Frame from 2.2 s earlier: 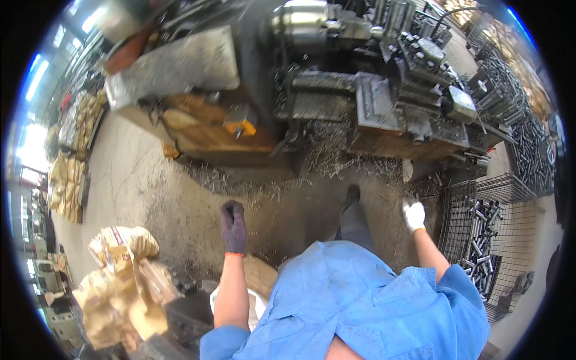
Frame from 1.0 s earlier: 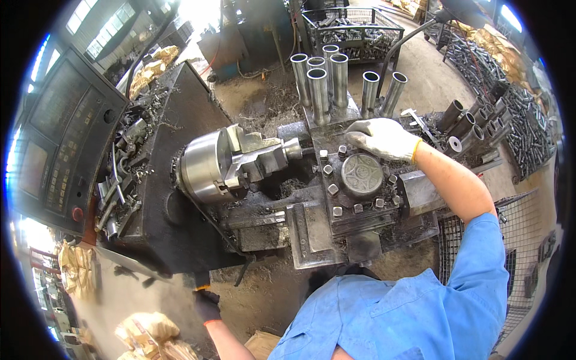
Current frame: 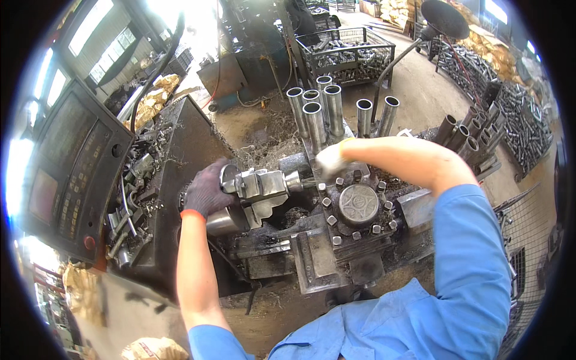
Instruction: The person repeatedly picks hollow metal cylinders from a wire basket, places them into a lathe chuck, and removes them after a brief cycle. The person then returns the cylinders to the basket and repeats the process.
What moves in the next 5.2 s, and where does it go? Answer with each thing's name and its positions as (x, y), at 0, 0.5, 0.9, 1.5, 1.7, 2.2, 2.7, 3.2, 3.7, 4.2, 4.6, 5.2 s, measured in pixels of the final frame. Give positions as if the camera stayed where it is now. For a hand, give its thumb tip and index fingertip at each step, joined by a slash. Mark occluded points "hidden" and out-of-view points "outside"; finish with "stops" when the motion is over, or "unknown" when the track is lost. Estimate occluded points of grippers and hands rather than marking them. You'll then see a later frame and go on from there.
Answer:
hollow steel tube with flared end: (292, 181) (292, 181) (292, 181) (292, 181) (292, 181) (291, 182) (270, 200) (308, 287) (372, 268) stops
hollow steel tube with flared end: (316, 127) (315, 129) (310, 134) (254, 227) (294, 253) (310, 252) (310, 252) (310, 252) (310, 252) (269, 254) (254, 252) (299, 178)
short steel clamping sleeve: hidden hidden hidden hidden hidden hidden (307, 188) (319, 285) (310, 276) (268, 262) (272, 256) (304, 176)
left hand: (236, 199)/(228, 167) (228, 203)/(209, 175) (261, 197)/(238, 165) (272, 226)/(252, 214) (310, 257)/(298, 243) (236, 208)/(211, 188) (272, 234)/(238, 206) (297, 277)/(304, 269) (315, 270)/(287, 249) (243, 244)/(258, 234) (233, 254)/(258, 232) (256, 305)/(255, 296)
right hand: (333, 183)/(338, 178) (312, 112)/(317, 105) (307, 131)/(308, 128) (340, 176)/(337, 168) (312, 175)/(314, 168) (301, 193)/(307, 181) (335, 207)/(325, 167) (334, 302)/(346, 288) (360, 273)/(367, 251) (314, 285)/(318, 273) (272, 283)/(285, 257) (326, 182)/(312, 165)

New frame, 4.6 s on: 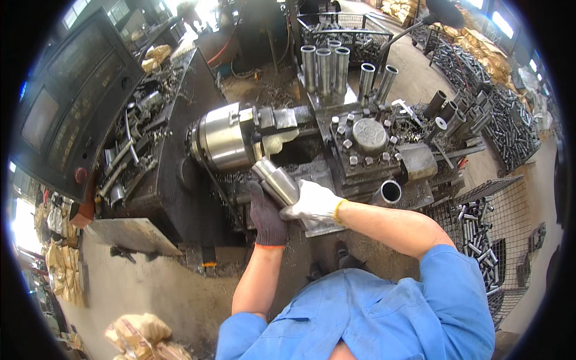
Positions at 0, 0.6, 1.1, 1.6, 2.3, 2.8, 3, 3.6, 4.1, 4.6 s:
hollow steel tube with flared end: (385, 194) (385, 194) (385, 194) (385, 194) (385, 194) (364, 228) (312, 327) outside stops
hollow steel tube with flared end: (270, 175) (307, 121) (308, 124) (305, 122) (305, 122) (305, 122) hidden hidden hidden hidden
short steel clamping sleeve: (283, 188) (310, 123) hidden hidden hidden hidden hidden hidden hidden hidden
left hand: (243, 183)/(268, 166) (252, 258)/(251, 250) (196, 283)/(211, 279) (198, 272)/(209, 271) (126, 162)/(103, 146) (317, 325)/(311, 322) (323, 355)/(317, 353) (444, 359)/(450, 352) (457, 355)/(456, 351) unknown
right hand: (283, 214)/(292, 193) (330, 129)/(317, 114) (323, 139)/(326, 130) (339, 104)/(332, 88) (421, 201)/(419, 191) (352, 228)/(352, 217) (314, 317)/(309, 309) outside unknown

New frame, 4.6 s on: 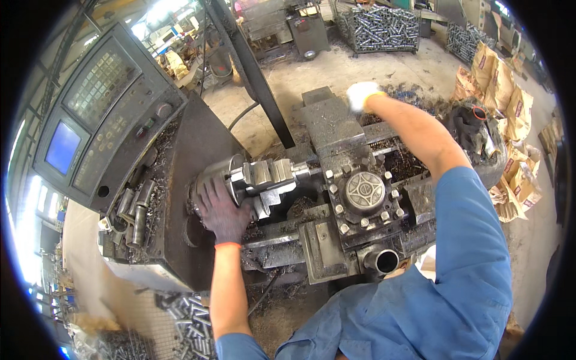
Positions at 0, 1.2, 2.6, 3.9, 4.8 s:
hollow steel tube with flared end: (381, 261) (381, 261) (322, 293) (306, 169) (299, 172)
hollow steel tube with flared end: (301, 169) (307, 234) hidden hidden hidden
short steel clamping sleeve: hidden (285, 205) (311, 293) hidden hidden
left hand: (240, 199)/(216, 178) (280, 238)/(258, 193) (303, 269)/(323, 263) (232, 308)/(238, 302) (207, 305)/(186, 297)
right hand: (351, 107)/(357, 105) (315, 261)/(332, 223) (328, 283)/(330, 270) (321, 182)/(314, 164) (352, 226)/(341, 218)

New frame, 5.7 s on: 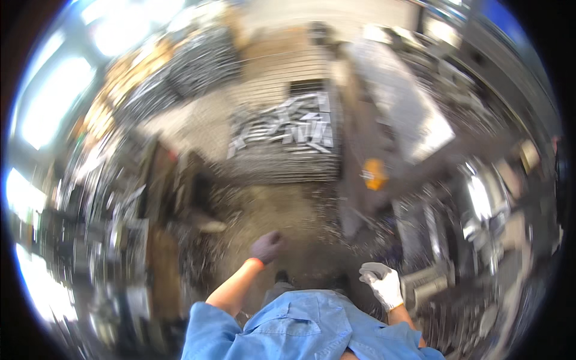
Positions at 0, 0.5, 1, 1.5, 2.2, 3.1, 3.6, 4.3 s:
hollow steel tube with flared end: hidden hidden hidden (283, 114) (302, 134) (248, 119) (209, 252) (122, 317)
hollow steel tube with flared end: hidden hidden hidden (326, 137) (326, 137) (328, 138) (234, 145) (83, 238)
left hand: (284, 241)/(280, 238) outside (191, 326)/(191, 328) (206, 181)/(197, 174) (173, 129)/(169, 126) (250, 139)/(254, 147) (226, 265)/(222, 273) (144, 315)/(139, 321)
right hand: (365, 274)/(364, 267) (253, 255)/(254, 250) (247, 244)/(253, 239) (273, 155)/(274, 156) (302, 155)/(312, 155) (330, 149)/(333, 150) (233, 152)/(235, 150) (85, 244)/(83, 236)

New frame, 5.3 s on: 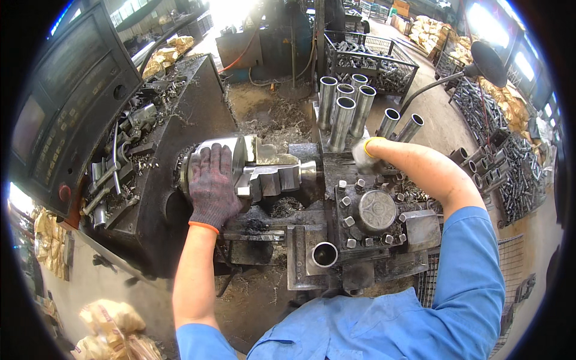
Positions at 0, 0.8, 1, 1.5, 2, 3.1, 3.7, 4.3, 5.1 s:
hollow steel tube with flared end: (308, 171) (306, 172) (307, 171) (306, 167) (310, 174) (310, 171) (335, 147) (298, 281) (375, 275)
short steel clamping sleeve: hidden hidden hidden hidden hidden (312, 173) (344, 146) (304, 279) (301, 272)
hollow steel tube with flared end: (324, 256) (324, 256) (324, 256) (324, 256) (324, 256) (276, 225) (321, 257) (321, 257) (291, 244)
left hand: (240, 187)/(224, 147) (235, 169)/(222, 139) (237, 169)/(225, 141) (237, 170)/(225, 144) (236, 168)/(222, 144) (296, 234)/(283, 215) (319, 270)/(300, 245) (285, 269)/(287, 260) (286, 237)/(273, 218)
right hand: (352, 173)/(348, 166) (314, 181)/(305, 174) (314, 183)/(305, 180) (311, 184)/(303, 172) (317, 184)/(307, 175) (314, 180)/(307, 179) (362, 159)/(368, 145) (315, 304)/(331, 292) (326, 312)/(323, 298)

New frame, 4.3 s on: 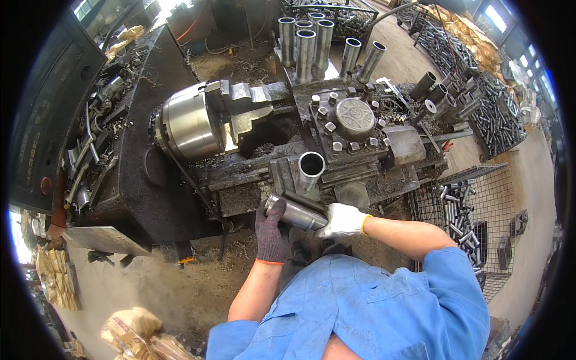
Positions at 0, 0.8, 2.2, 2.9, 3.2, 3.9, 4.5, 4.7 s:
hollow steel tube with flared end: (293, 211) (369, 187) (369, 187) (369, 187) (369, 187) (369, 187) (290, 326) outside
short steel clamping sleeve: (299, 214) (294, 205) (288, 107) hidden hidden hidden hidden hidden
hollow steel tube with flared end: (310, 173) (277, 169) (282, 104) (277, 97) (280, 99) (280, 99) hidden hidden
left hand: (277, 204)/(278, 196) (271, 167)/(254, 153) (207, 267)/(211, 261) (176, 272)/(187, 269) (120, 236)/(101, 234) (249, 233)/(242, 222) (313, 344)/(303, 342) outside
right hand: (317, 237)/(329, 224) (330, 242)/(323, 228) (303, 116)/(293, 101) (284, 99)/(275, 76) (391, 115)/(388, 100) (391, 191)/(386, 174) (297, 318)/(284, 307) outside

